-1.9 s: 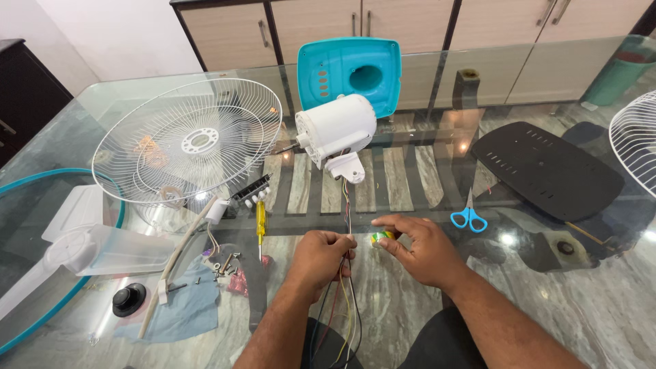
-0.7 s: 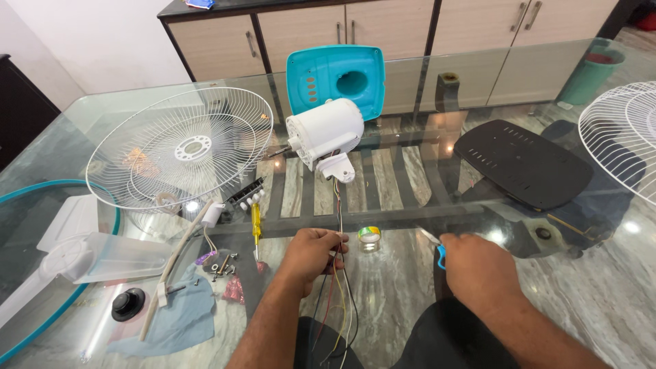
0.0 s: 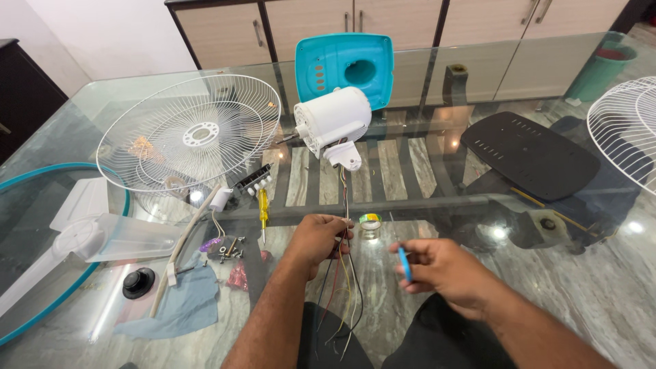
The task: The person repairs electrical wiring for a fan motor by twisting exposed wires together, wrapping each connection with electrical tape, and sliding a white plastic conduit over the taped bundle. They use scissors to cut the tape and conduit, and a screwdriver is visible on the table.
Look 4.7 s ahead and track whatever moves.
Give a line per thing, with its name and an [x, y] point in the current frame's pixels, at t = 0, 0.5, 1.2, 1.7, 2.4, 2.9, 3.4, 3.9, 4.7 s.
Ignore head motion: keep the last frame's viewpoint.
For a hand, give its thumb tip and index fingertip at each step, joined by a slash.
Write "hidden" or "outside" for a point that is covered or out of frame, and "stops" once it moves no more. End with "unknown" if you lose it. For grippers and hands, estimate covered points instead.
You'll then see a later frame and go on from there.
blue-handled scissors: [404, 262] [360, 256] [361, 252] [363, 256] [427, 200] [434, 203] stops
green-yellow tape roll: [370, 221] [370, 221] [370, 221] [370, 221] [370, 221] [375, 228] [384, 217] [405, 209] [418, 216]
bundle of coloured motor wires: [345, 237] [344, 241] [347, 241] [346, 240] [341, 229] [344, 225] [342, 232] [352, 230] [361, 231]
left hand: [344, 223]/[353, 228] [344, 223]/[346, 233] [347, 223]/[346, 235] [346, 221]/[348, 231] [348, 226]/[335, 222] [350, 219]/[339, 220] [343, 212]/[345, 216] [350, 209]/[357, 212] [347, 209]/[352, 208]
right hand: [400, 264]/[392, 250] [364, 249]/[350, 264] [362, 248]/[349, 256] [359, 261]/[354, 266] [438, 213]/[436, 206] [375, 230]/[373, 220] [382, 216]/[384, 211] [394, 213]/[409, 190] [362, 233]/[364, 250]

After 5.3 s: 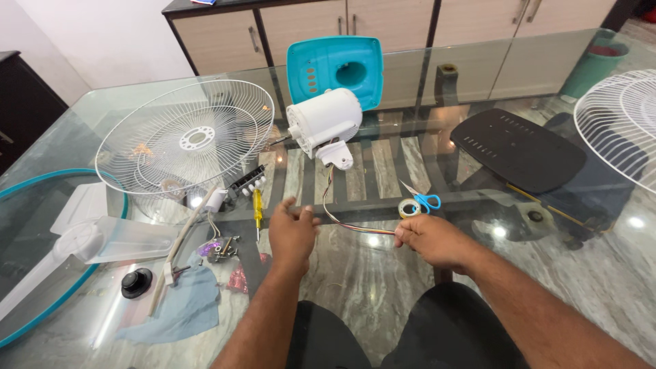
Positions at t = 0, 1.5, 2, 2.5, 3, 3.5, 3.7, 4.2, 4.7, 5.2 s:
green-yellow tape roll: [409, 209] [417, 204] [378, 239] [376, 244] [375, 248] [385, 226] [389, 215] [361, 234] [362, 198] [376, 191]
bundle of coloured motor wires: [364, 230] [332, 208] [355, 215] [356, 221] [363, 222] [336, 225] [335, 222] [330, 182] [352, 202] [356, 212]
left hand: [310, 207]/[299, 198] [339, 211]/[334, 205] [352, 224]/[362, 208] [362, 236]/[363, 229] [361, 235]/[359, 233] [344, 235]/[341, 203] [338, 225]/[334, 219] [329, 183]/[335, 189] [356, 204]/[353, 203] [364, 214]/[361, 209]
right hand: [397, 233]/[398, 248] [421, 215]/[419, 204] [390, 244]/[384, 239] [388, 245]/[381, 243] [378, 269]/[379, 246] [382, 234]/[390, 229] [388, 221]/[392, 217] [355, 246]/[365, 235] [361, 214]/[367, 205] [373, 202]/[367, 194]

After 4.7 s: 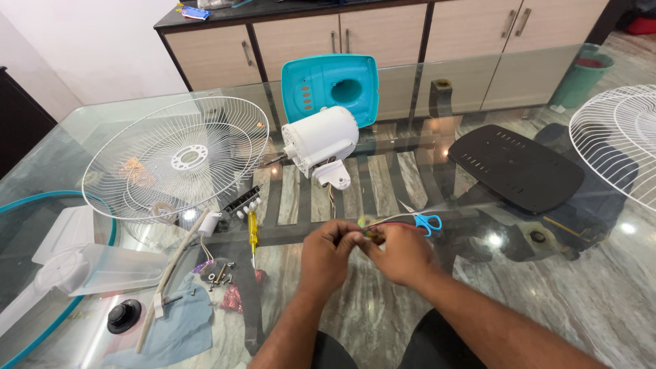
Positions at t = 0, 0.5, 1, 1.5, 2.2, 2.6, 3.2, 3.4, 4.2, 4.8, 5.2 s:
green-yellow tape roll: [364, 224] [378, 216] [395, 215] [377, 223] [363, 231] [362, 231] [363, 240] [364, 240] [362, 250] [366, 225] [366, 220]
bundle of coloured motor wires: [355, 232] [360, 243] [367, 240] [365, 240] [362, 238] [361, 240] [360, 236] [360, 236] [354, 235] [359, 243] [361, 243]
left hand: [359, 234]/[356, 232] [369, 247]/[365, 240] [362, 243]/[360, 240] [361, 244]/[356, 243] [358, 239]/[358, 233] [353, 238]/[357, 235] [352, 237]/[354, 224] [352, 237]/[353, 222] [353, 235]/[352, 234] [364, 248]/[366, 242] [362, 248]/[361, 241]
right hand: [365, 245]/[370, 234] [377, 232]/[370, 223] [390, 229]/[384, 220] [378, 243]/[375, 236] [371, 248]/[364, 240] [375, 248]/[370, 223] [369, 253]/[363, 245] [370, 250]/[364, 240] [364, 265]/[364, 259] [380, 218]/[360, 222] [376, 216]/[362, 223]

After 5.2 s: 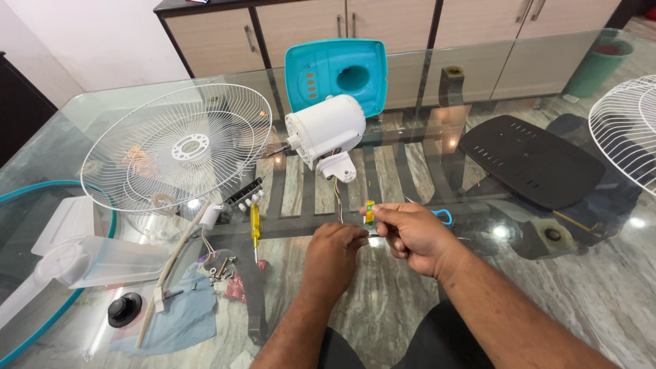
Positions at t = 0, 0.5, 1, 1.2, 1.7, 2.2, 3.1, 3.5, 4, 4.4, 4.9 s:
green-yellow tape roll: [369, 212] [359, 214] [364, 217] [364, 218] [362, 224] [366, 234] [370, 239] [369, 242] [368, 254] [362, 253] [362, 245]
bundle of coloured motor wires: [364, 236] [359, 231] [359, 231] [359, 233] [355, 227] [348, 226] [364, 229] [367, 228] [367, 242] [354, 253] [351, 262]
left hand: [365, 241]/[364, 233] [358, 236]/[355, 231] [358, 234]/[354, 232] [362, 237]/[356, 231] [352, 228]/[351, 225] [355, 232]/[358, 225] [359, 232]/[357, 227] [357, 231]/[360, 224] [359, 241]/[362, 235] [347, 246]/[351, 242] [350, 244]/[352, 241]
right hand: [380, 208]/[365, 215] [361, 244]/[371, 244] [361, 243]/[371, 216] [363, 238]/[362, 226] [361, 239]/[369, 235] [367, 238]/[359, 247] [371, 260]/[372, 250] [371, 266]/[381, 252] [370, 277]/[376, 261] [365, 283]/[365, 278] [416, 220]/[423, 208]

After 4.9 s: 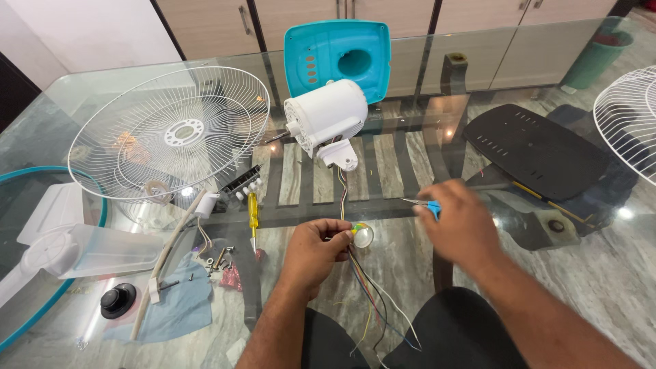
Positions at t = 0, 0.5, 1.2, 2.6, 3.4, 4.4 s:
blue-handled scissors: [429, 207] [429, 209] [429, 209] [371, 282] [359, 271] [452, 218]
green-yellow tape roll: [362, 235] [361, 236] [381, 244] stops
bundle of coloured motor wires: [351, 251] [353, 252] [351, 254] [347, 250] [344, 248] [333, 253]
left hand: [350, 233]/[352, 230] [352, 234]/[352, 217] [350, 241]/[343, 220] [342, 238]/[342, 219] [342, 243]/[333, 210] [331, 241]/[327, 208]
right hand: [417, 209]/[424, 197] [367, 244]/[366, 229] [382, 259]/[376, 239] [375, 277]/[361, 289] [366, 265]/[352, 275] [375, 246]/[373, 217]

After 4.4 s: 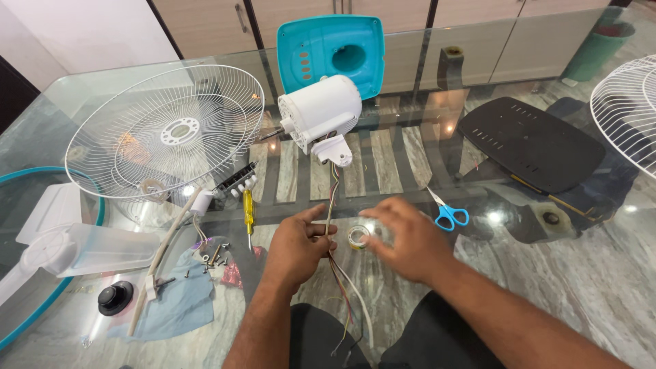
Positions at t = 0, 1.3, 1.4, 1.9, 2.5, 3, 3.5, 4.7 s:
green-yellow tape roll: [359, 236] [359, 236] [359, 236] [359, 236] [359, 236] [359, 236] [381, 247] [359, 317]
bundle of coloured motor wires: [329, 250] [346, 269] [351, 274] [359, 272] [352, 277] [345, 279] [352, 286] [347, 298]
left hand: [327, 239]/[322, 206] [342, 285]/[336, 260] [346, 290]/[344, 266] [264, 304]/[249, 289] [354, 272]/[359, 283] [350, 279]/[353, 285] [360, 307]/[356, 284] [347, 311]/[354, 318]
right hand: [370, 243]/[368, 214] [367, 277]/[364, 268] [358, 284]/[351, 283] [357, 282]/[360, 291] [350, 300]/[355, 309] [367, 284]/[375, 285] [384, 259]/[388, 250] [369, 316]/[369, 317]

